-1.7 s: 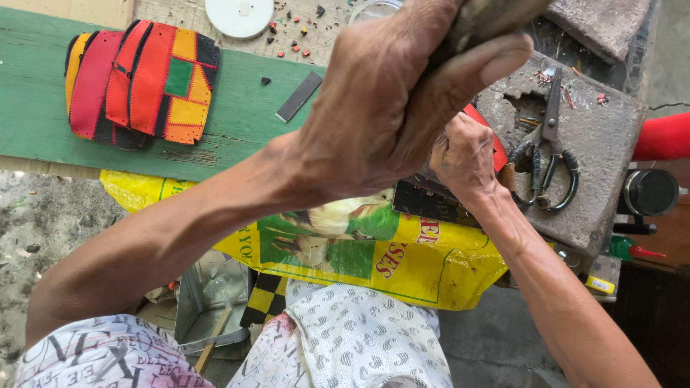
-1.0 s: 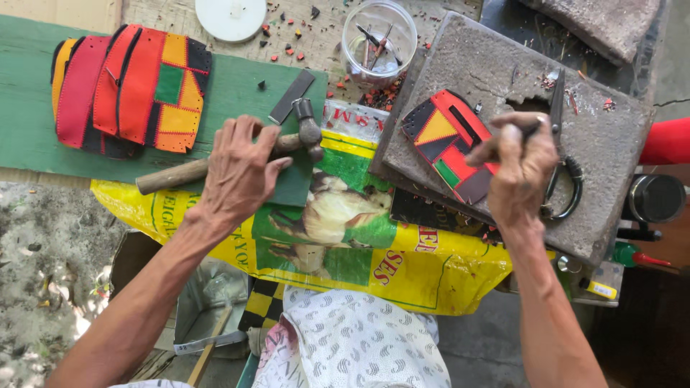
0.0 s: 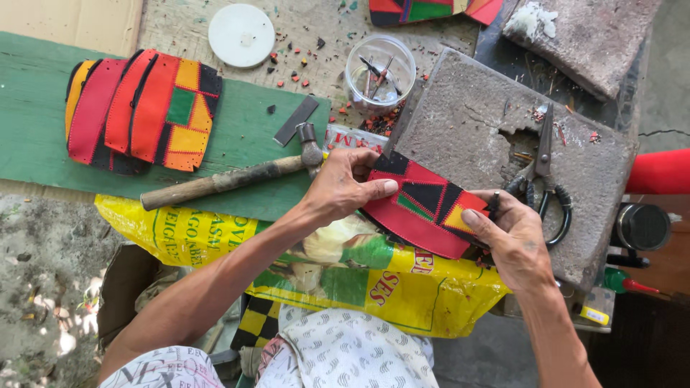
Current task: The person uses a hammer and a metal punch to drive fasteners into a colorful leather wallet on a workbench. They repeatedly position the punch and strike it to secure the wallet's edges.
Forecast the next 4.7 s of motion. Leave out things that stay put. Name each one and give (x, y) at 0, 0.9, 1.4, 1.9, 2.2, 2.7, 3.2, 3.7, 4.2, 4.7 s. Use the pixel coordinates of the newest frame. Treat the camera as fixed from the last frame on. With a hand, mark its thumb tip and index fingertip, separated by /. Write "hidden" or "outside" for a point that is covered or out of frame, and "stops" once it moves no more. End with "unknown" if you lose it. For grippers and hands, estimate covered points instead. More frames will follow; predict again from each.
dark metal punch: (493, 207) (494, 207) (514, 221) (531, 200) (541, 187) (559, 165) (471, 160) (460, 157) (457, 153) (456, 150)
colorful patchwork leather wallet: (425, 205) (423, 207) (437, 195) (443, 169) (449, 160) (457, 159) (451, 152) (441, 148) (472, 159) (472, 159)
left hand: (395, 185)/(396, 173) (387, 182)/(390, 167) (403, 173)/(407, 153) (382, 173)/(409, 155) (403, 160)/(421, 144) (410, 161)/(412, 143) (407, 160)/(419, 142) (405, 159)/(418, 145) (317, 156)/(321, 129) (297, 165)/(282, 148)
right hand: (472, 212)/(467, 197) (471, 210)/(468, 195) (483, 210)/(495, 203) (464, 226)/(451, 205) (465, 214)/(451, 192) (562, 149)/(528, 159) (460, 160)/(457, 161) (457, 151)/(455, 150) (445, 148)/(445, 151) (440, 145)/(444, 148)

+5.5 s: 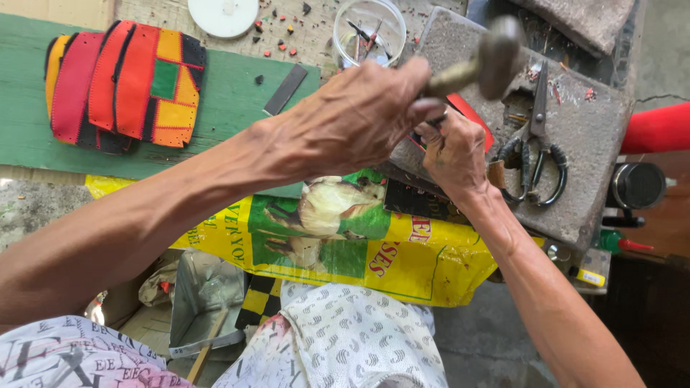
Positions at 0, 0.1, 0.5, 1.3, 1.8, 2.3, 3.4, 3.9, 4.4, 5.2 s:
ball-peen hammer with wooden handle: (415, 93) (401, 108) (420, 79) (363, 104) (415, 85) (470, 25) (376, 104) (427, 97) (468, 29) (369, 105)
dark metal punch: (433, 125) (436, 125) (431, 120) (441, 119) (436, 124) hidden (444, 123) (442, 129) (443, 126) (453, 127)
left hand: (436, 111)/(403, 102) (433, 117)/(400, 108) (446, 93)/(414, 88) (397, 109)/(369, 99) (434, 104)/(407, 97) (477, 63)/(458, 49) (409, 113)/(379, 103) (447, 115)/(420, 104) (464, 90)/(444, 71) (404, 113)/(372, 104)
right hand: (417, 124)/(422, 120) (417, 122)/(428, 125) (415, 120)/(423, 120) (432, 113)/(435, 118) (419, 122)/(428, 125) (435, 126)/(429, 112) (430, 121)/(434, 124) (425, 126)/(438, 124) (430, 127)/(432, 121) (441, 124)/(445, 132)

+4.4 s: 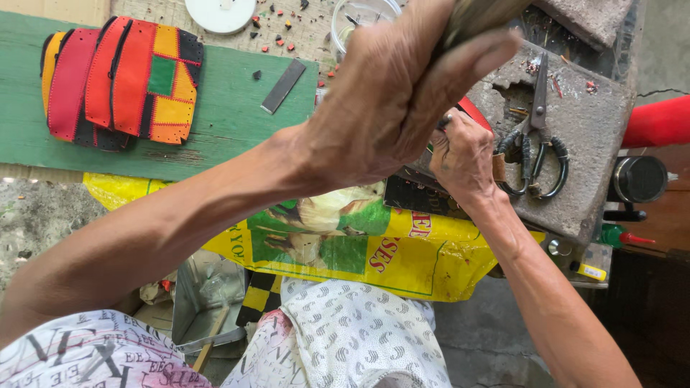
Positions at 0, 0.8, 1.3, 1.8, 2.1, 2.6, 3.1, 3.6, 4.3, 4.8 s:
ball-peen hammer with wooden handle: (469, 22) (369, 101) (379, 108) (414, 106) (409, 109) (482, 21) (248, 157) (220, 158) stops
dark metal punch: (443, 123) (454, 124) (453, 127) (449, 133) (449, 132) (447, 128) (467, 129) (515, 161) (493, 131) (490, 124)
colorful patchwork leather wallet: (472, 113) (472, 113) (472, 113) (472, 113) (472, 113) (472, 113) (472, 113) (472, 113) (418, 109) (424, 109)
left hand: (465, 85)/(445, 66) (404, 110)/(372, 101) (414, 116)/(386, 105) (446, 120)/(414, 108) (443, 125)/(413, 111) (491, 60)/(475, 47) (279, 148)/(266, 134) (379, 109)/(372, 94) (337, 78)/(337, 62) (364, 41)/(365, 18)
right hand: (430, 124)/(433, 118) (441, 121)/(446, 129) (437, 124)/(444, 126) (435, 132)/(440, 121) (438, 132)/(440, 125) (437, 128)/(434, 118) (460, 111)/(455, 126) (517, 149)/(505, 158) (436, 164)/(477, 123) (437, 141)/(484, 112)

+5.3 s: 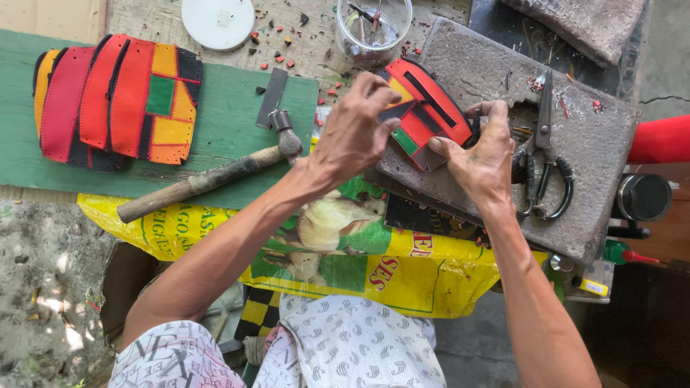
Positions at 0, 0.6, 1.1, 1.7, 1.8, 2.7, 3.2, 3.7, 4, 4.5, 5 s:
ball-peen hammer with wooden handle: (222, 176) (222, 176) (222, 176) (222, 176) (222, 176) (222, 176) (262, 147) (390, 164) (427, 160) (383, 163) (343, 145)
dark metal punch: (481, 122) (527, 127) (484, 152) (455, 156) (454, 154) (453, 150) (447, 147) (448, 153) (448, 146) stops
colorful patchwork leather wallet: (423, 113) (419, 113) (426, 111) (425, 108) (424, 106) (434, 102) stops
left hand: (397, 124)/(398, 98) (418, 156)/(416, 121) (421, 157)/(424, 117) (421, 154)/(422, 115) (422, 155)/(421, 116) (326, 133)/(318, 94) (309, 137)/(290, 134) (433, 149)/(409, 142) (448, 151)/(419, 140) (428, 156)/(400, 146) (377, 138)/(367, 125)
right hand: (426, 139)/(472, 111) (500, 103)/(507, 112) (462, 154)/(473, 147) (442, 153)/(445, 152) (440, 153)/(444, 152) (430, 149)/(442, 150) (426, 149)/(439, 149) (430, 151)/(435, 144) (438, 148)/(438, 140) (427, 151)/(432, 141) (430, 139)/(444, 141)

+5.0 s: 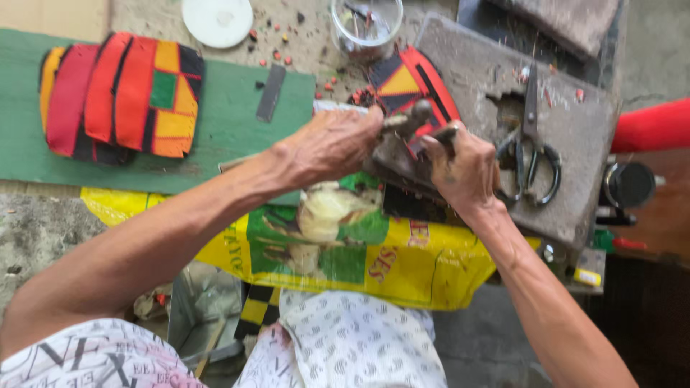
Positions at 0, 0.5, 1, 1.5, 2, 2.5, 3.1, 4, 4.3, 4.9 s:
ball-peen hammer with wooden handle: (340, 138) (345, 137) (345, 138) (343, 134) (354, 130) (363, 128) (421, 120) (350, 129) (348, 121) (350, 123)
dark metal punch: (440, 138) (446, 138) (444, 140) (453, 141) (457, 137) (455, 138) (449, 130) (443, 132) (457, 124) (445, 129)
left hand: (373, 135)/(364, 123) (369, 141)/(364, 127) (372, 140)/(365, 128) (376, 135)/(363, 126) (383, 137)/(370, 125) (396, 134)/(378, 124) (445, 128)/(419, 115) (385, 130)/(369, 122) (383, 123)/(369, 119) (381, 132)/(373, 110)
right hand: (424, 136)/(438, 138) (437, 134)/(437, 136) (430, 135)/(436, 138) (438, 136)/(444, 140) (439, 134)/(447, 137) (439, 132)/(446, 136) (434, 131)/(437, 125) (431, 134)/(437, 130) (444, 121)/(444, 127) (434, 125)/(439, 128)

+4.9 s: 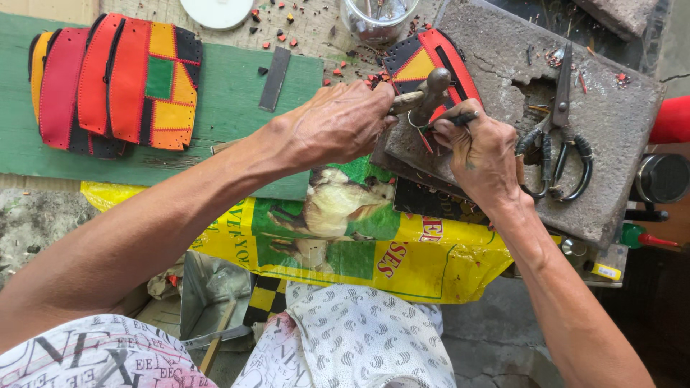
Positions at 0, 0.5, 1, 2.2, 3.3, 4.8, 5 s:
ball-peen hammer with wooden handle: (350, 116) (354, 112) (406, 99) (271, 129) (202, 148) stops
dark metal punch: (453, 122) (448, 123) (448, 118) (447, 111) (470, 134) (450, 120) (448, 117)
colorful patchwork leather wallet: (433, 83) (433, 83) (433, 83) (433, 83) (432, 109) (425, 99) (425, 99)
left hand: (384, 126)/(375, 102) (394, 110)/(375, 102) (428, 118)/(399, 100) (302, 132)/(286, 124) (412, 123)/(397, 88) (307, 123)/(294, 97) (280, 139)/(260, 111)
right hand: (440, 118)/(446, 122) (435, 120)/(443, 122) (431, 119)/(443, 121) (430, 112)/(440, 113) (465, 126)/(461, 135) (438, 115)/(439, 118) (437, 113)/(440, 117)

